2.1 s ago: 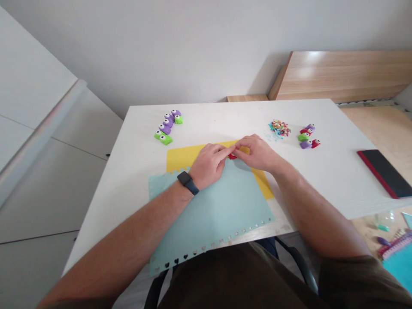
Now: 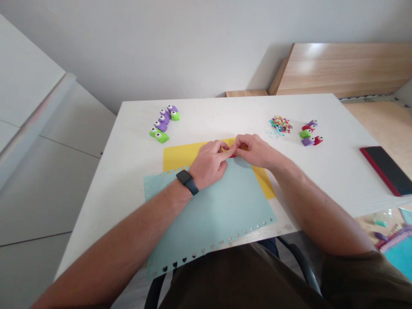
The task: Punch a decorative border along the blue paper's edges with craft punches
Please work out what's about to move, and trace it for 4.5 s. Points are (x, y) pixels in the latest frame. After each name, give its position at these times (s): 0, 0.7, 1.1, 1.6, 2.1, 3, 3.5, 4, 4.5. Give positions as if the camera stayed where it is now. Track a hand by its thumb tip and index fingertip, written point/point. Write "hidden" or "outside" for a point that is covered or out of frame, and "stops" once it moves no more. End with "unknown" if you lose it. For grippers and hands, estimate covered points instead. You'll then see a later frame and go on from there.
red craft punch: (233, 154) (230, 153) (232, 149) (235, 144) stops
left hand: (222, 160)/(239, 149) (222, 157)/(229, 138) (223, 157)/(229, 144) (226, 160)/(229, 158) (225, 161)/(229, 161) stops
right hand: (233, 150)/(237, 153) (234, 150)/(229, 152) (234, 151)/(227, 147) (236, 145)/(232, 141) (238, 146)/(233, 138) (236, 151)/(234, 153) (236, 153)/(235, 155) (248, 149)/(247, 153) (249, 148)/(255, 147)

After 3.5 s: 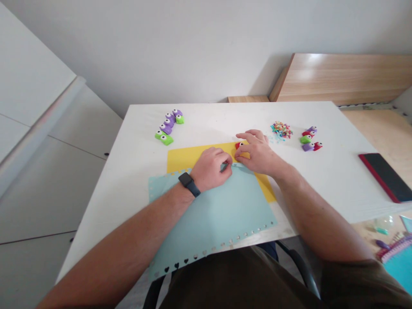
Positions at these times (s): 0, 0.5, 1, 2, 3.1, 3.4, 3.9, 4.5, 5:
right hand: (238, 157)/(237, 159) (250, 153)/(248, 156) (250, 152)/(256, 151) (259, 150)/(260, 152) (262, 151)/(263, 154) (277, 135)/(276, 137) (284, 131)/(283, 133) (281, 130)/(281, 135) (245, 141)/(244, 135)

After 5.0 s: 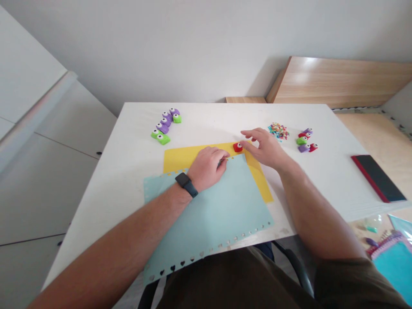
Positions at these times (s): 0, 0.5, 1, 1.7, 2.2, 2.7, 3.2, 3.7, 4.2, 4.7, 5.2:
red craft punch: (238, 147) (236, 149) (235, 150) (234, 150) (235, 152) (236, 155) stops
left hand: (224, 160)/(229, 160) (225, 160)/(229, 159) (226, 160)/(230, 159) (226, 160)/(230, 159) (226, 160)/(230, 159) (226, 160)/(230, 159) (225, 160)/(229, 159) (225, 160)/(229, 159) (226, 161)/(235, 151) (226, 161)/(237, 149) (231, 166)/(235, 149)
right hand: (243, 141)/(242, 135) (238, 148)/(233, 150) (237, 150)/(233, 151) (237, 151)/(233, 150) (237, 152)/(232, 151) (237, 155)/(234, 154) (238, 155)/(234, 155) (238, 155)/(235, 155) (239, 152)/(238, 156) stops

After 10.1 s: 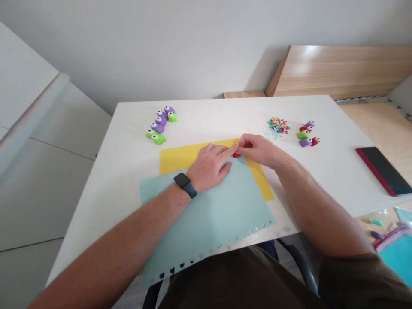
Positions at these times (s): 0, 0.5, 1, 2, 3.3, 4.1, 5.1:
red craft punch: (236, 154) (236, 152) (238, 146) stops
left hand: (229, 163)/(238, 145) (228, 162)/(234, 139) (227, 162)/(234, 145) (227, 160)/(235, 155) stops
right hand: (234, 150)/(240, 151) (236, 154)/(232, 151) (239, 146)/(233, 143) (242, 145)/(238, 144) stops

